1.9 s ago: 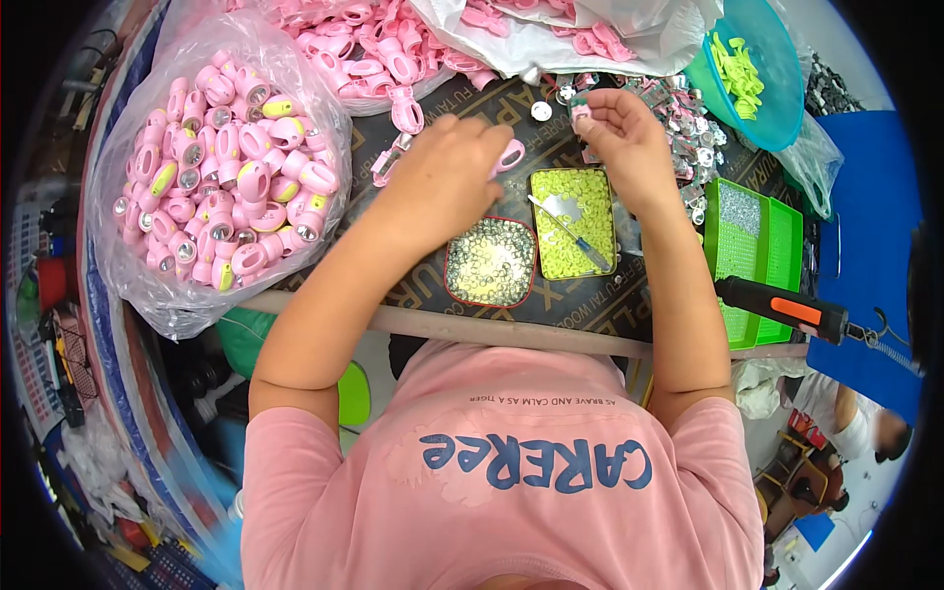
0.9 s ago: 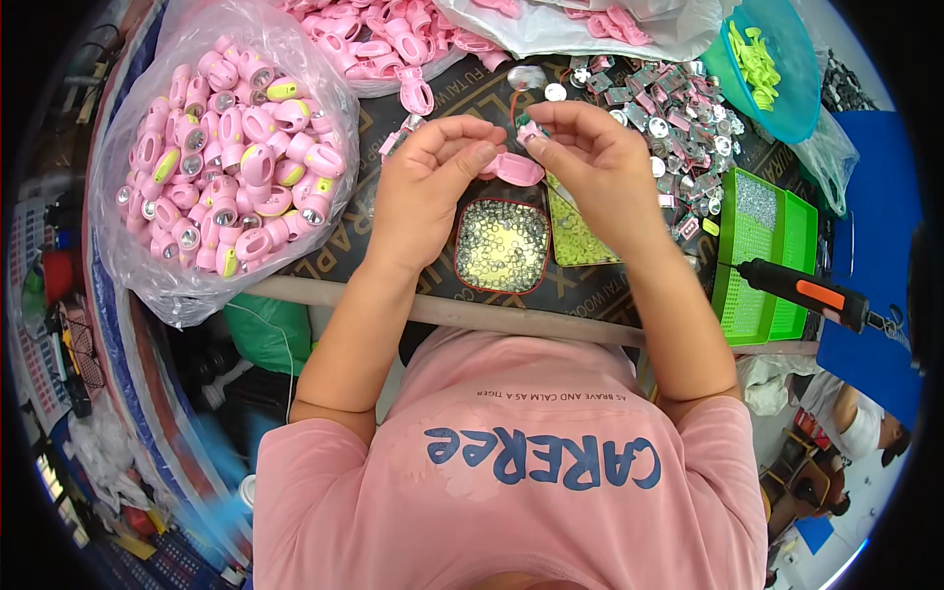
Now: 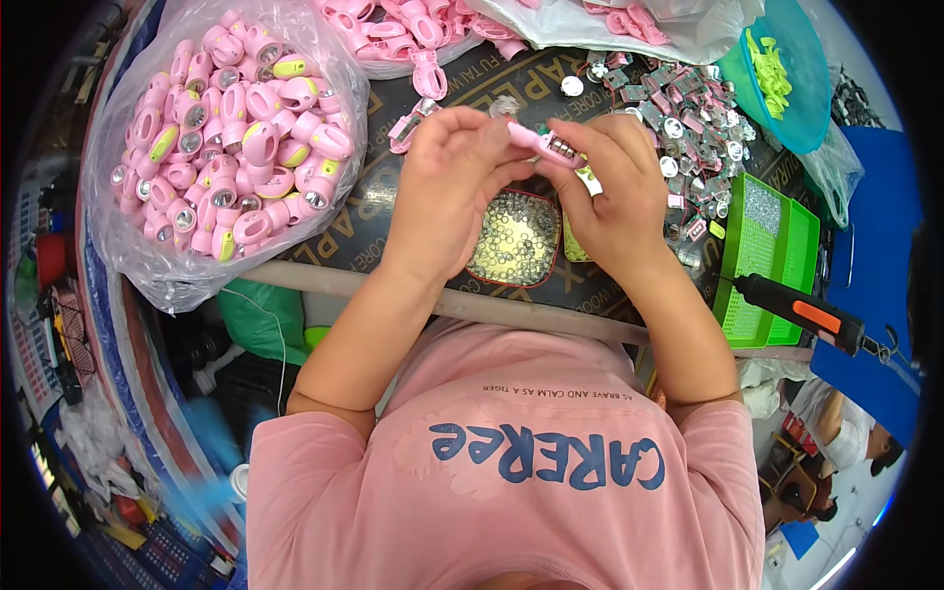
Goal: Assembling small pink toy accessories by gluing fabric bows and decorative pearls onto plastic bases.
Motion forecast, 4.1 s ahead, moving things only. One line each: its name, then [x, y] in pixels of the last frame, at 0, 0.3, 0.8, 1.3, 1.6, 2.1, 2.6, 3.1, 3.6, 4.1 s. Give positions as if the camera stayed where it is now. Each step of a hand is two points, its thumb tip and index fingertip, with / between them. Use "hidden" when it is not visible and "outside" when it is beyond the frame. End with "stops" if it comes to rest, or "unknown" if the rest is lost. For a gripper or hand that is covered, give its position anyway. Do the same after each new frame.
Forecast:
pink plastic shell: [543, 145] [501, 157] [499, 168] [485, 184] [490, 181] [482, 180] [472, 175] [423, 204] [395, 168] [395, 168]
pink plastic shell: [428, 75] [428, 75] [428, 75] [428, 75] [428, 75] [428, 75] [428, 75] [428, 75] [434, 80] [456, 77]
battery module with wired reflector: [558, 145] [516, 168] [498, 178] [480, 188] [484, 190] [477, 187] [474, 181] [430, 204] [392, 169] [392, 169]
left hand: [493, 129]/[490, 123] [499, 152]/[492, 115] [502, 169]/[503, 129] [512, 183]/[506, 169] [507, 184]/[502, 172] [507, 190]/[500, 148] [490, 192]/[492, 142] [415, 215]/[429, 188] [423, 67]/[409, 51] [459, 63]/[444, 39]
right hand: [554, 167]/[557, 131] [516, 198]/[531, 147] [552, 149]/[547, 152] [554, 142]/[555, 167] [525, 157]/[538, 166] [518, 173]/[533, 164] [504, 166]/[525, 169] [595, 78]/[594, 63] [634, 66]/[626, 50] [642, 64]/[643, 57]

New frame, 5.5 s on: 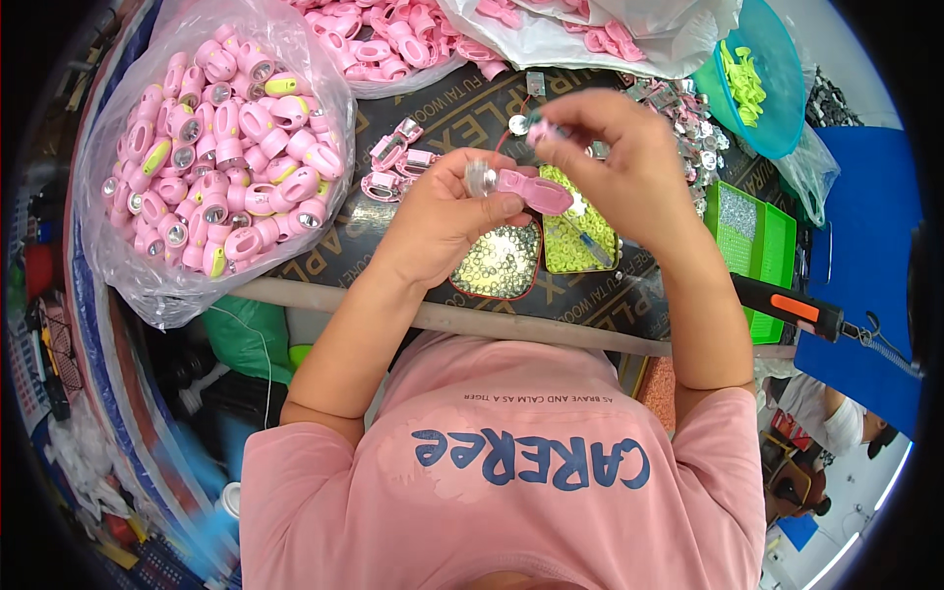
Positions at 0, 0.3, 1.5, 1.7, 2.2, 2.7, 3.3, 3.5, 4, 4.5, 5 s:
pink plastic shell: [534, 192] [526, 196] [511, 195] [501, 233] [462, 232] [462, 200] [465, 202] [465, 203] [479, 176] [460, 142] [436, 139]
battery module with wired reflector: [543, 134] [537, 185] [523, 194] [511, 243] [462, 237] [451, 203] [454, 213] [454, 213] [473, 182] [455, 160] [437, 138]
battery module with wired reflector: [535, 84] [535, 84] [535, 84] [535, 84] [535, 84] [535, 84] [535, 84] [535, 84] [535, 84] [540, 103] [538, 114]
left hand: [512, 195]/[509, 162] [505, 199]/[505, 168] [492, 191]/[488, 167] [498, 229]/[505, 196] [481, 196]/[491, 165] [482, 212]/[482, 176] [493, 212]/[480, 204] [488, 214]/[475, 198] [491, 190]/[496, 156] [463, 143]/[475, 127] [484, 56]/[486, 50]
right hand: [542, 144]/[548, 120] [549, 197]/[539, 173] [523, 217]/[529, 174] [533, 215]/[514, 170] [529, 206]/[522, 191] [518, 193]/[522, 201] [505, 186]/[516, 203] [500, 200]/[513, 201] [494, 179]/[502, 182] [553, 104]/[536, 95] [541, 117]/[537, 99]

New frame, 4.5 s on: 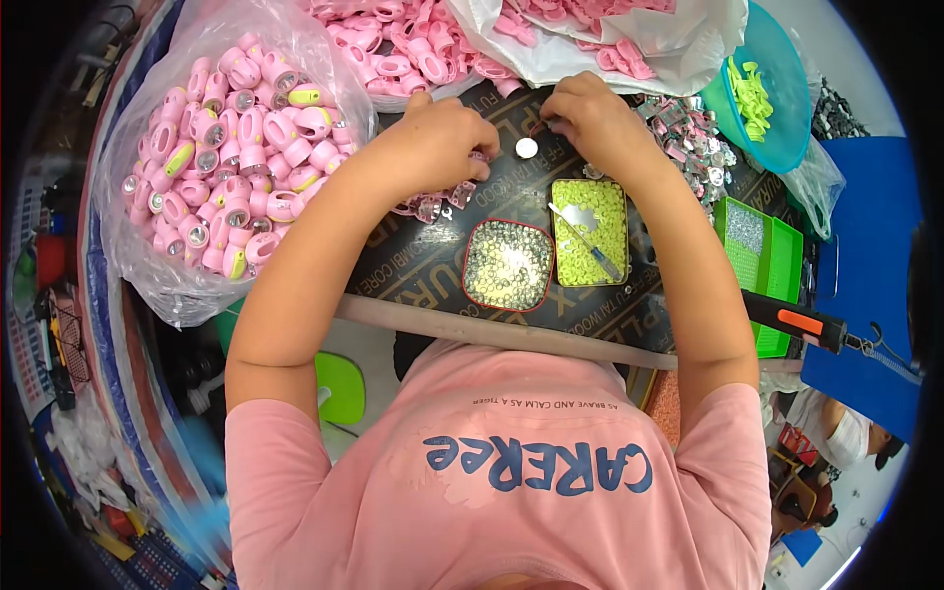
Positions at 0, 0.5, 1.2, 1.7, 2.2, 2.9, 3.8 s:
pink plastic shell: [475, 158] [453, 154] stops
pink plastic shell: hidden hidden [545, 172] [541, 203] [537, 205] [539, 210] [516, 232]
battery module with wired reflector: [473, 179] [461, 159] stops
battery module with wired reflector: [552, 119] [551, 130] [549, 134] [535, 192] [538, 206] [545, 213] [526, 217]
left hand: [478, 158]/[489, 142] [497, 73]/[499, 67] [542, 194]/[519, 140] [505, 182]/[494, 166] [511, 194]/[497, 183] [501, 184]/[487, 174] [523, 220]/[530, 213]
right hand: [565, 120]/[548, 112] [553, 133]/[549, 115] [557, 132]/[551, 118] [540, 205]/[530, 179] [551, 216]/[543, 186] [542, 232]/[548, 193] [552, 201]/[547, 198]

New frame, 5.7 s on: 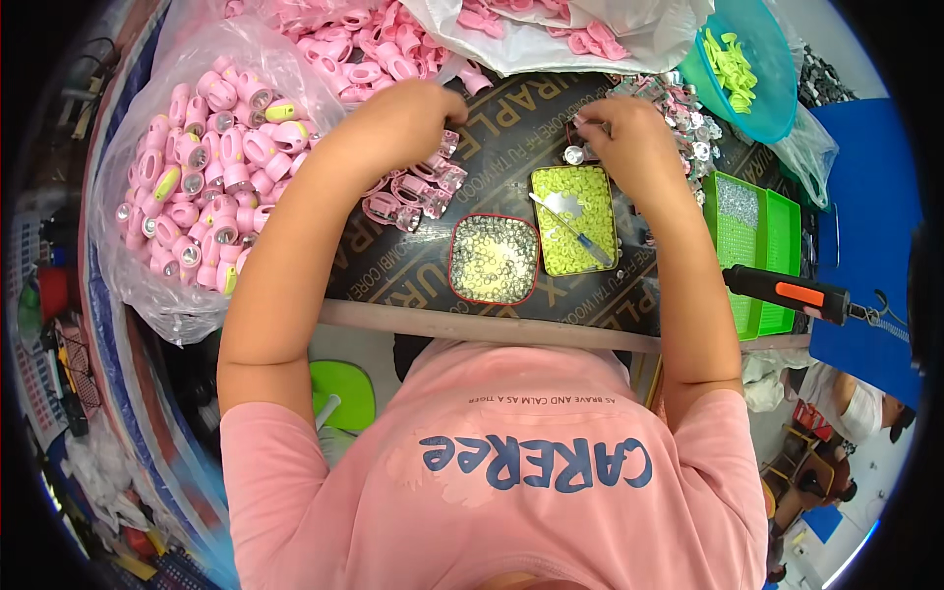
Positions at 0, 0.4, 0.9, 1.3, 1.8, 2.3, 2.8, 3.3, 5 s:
pink plastic shell: [470, 77] [484, 99] [502, 130] [518, 178] [508, 183] [503, 186] [484, 252] [467, 217] [410, 258]
battery module with wired reflector: [447, 143] [440, 140] [430, 135] [420, 130] stops
battery module with wired reflector: [584, 125] [564, 116] [568, 67] [530, 172] [521, 184] [519, 191] [486, 263] [463, 226] [417, 261]
left hand: [435, 123]/[456, 115] [474, 89]/[482, 82] [491, 117]/[499, 91] [502, 178]/[499, 145] [493, 183]/[486, 154] [488, 193]/[483, 162] [494, 232]/[512, 202] [474, 201]/[483, 177] [411, 267]/[425, 239]
right hand: [588, 133]/[584, 120] [563, 116]/[562, 105] [562, 75]/[570, 73] [538, 179]/[538, 166] [529, 202]/[528, 167] [518, 216]/[528, 179] [527, 205]/[519, 197] [530, 204]/[520, 192] [564, 155]/[560, 137]

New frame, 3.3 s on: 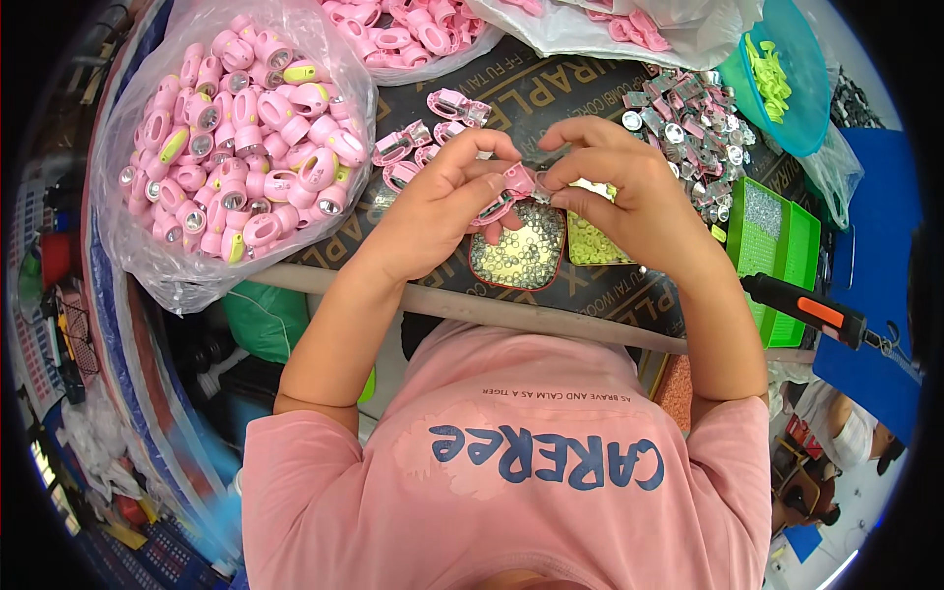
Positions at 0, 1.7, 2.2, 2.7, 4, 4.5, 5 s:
pink plastic shell: [501, 196] [436, 236] [400, 209] stops
battery module with wired reflector: [491, 205] [438, 238] [405, 210] stops
battery module with wired reflector: hidden hidden [622, 125] [597, 111] [516, 159] [525, 175] [527, 181]
left hand: [505, 180]/[516, 156] [431, 244]/[449, 216] [412, 108]/[422, 79] [437, 40]/[454, 34] [518, 188]/[510, 148] [492, 174]/[487, 153] [486, 173]/[476, 159]
right hand: [563, 189]/[554, 176] [599, 143]/[596, 124] [636, 132]/[623, 121] [607, 124]/[595, 101] [521, 171]/[510, 144] [531, 183]/[525, 162] [523, 214]/[529, 160]

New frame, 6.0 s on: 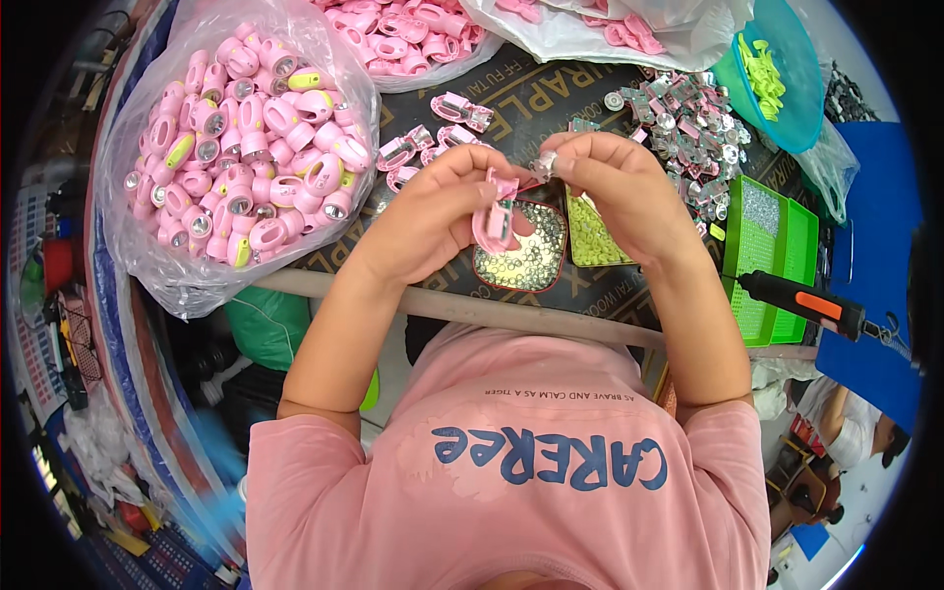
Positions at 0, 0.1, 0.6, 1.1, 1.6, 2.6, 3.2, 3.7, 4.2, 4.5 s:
pink plastic shell: [494, 212] [500, 205] [495, 191] [503, 188] [507, 188] [514, 157] [497, 100] [477, 107] [477, 107] hidden
battery module with wired reflector: [499, 223] [491, 216] [488, 195] [490, 201] [504, 196] [505, 161] [500, 102] [469, 102] [469, 102] hidden
battery module with wired reflector: hidden hidden hidden hidden hidden hidden hidden [647, 92] [636, 125] [662, 88]
left hand: [494, 182]/[510, 160] [492, 177]/[510, 158] [525, 194]/[512, 174] [513, 197]/[506, 184] [514, 208]/[506, 160] [518, 175]/[525, 130] [479, 99]/[508, 79] [420, 23]/[433, 6] [429, 33]/[437, 23] [522, 104]/[510, 69]
right hand: [560, 161]/[550, 166] [550, 174]/[543, 173] [554, 183]/[545, 173] [544, 189]/[546, 178] [533, 193]/[541, 184] [542, 160]/[552, 155] [584, 130]/[586, 111] [636, 97]/[634, 79] [632, 127]/[633, 110] [664, 94]/[655, 73]

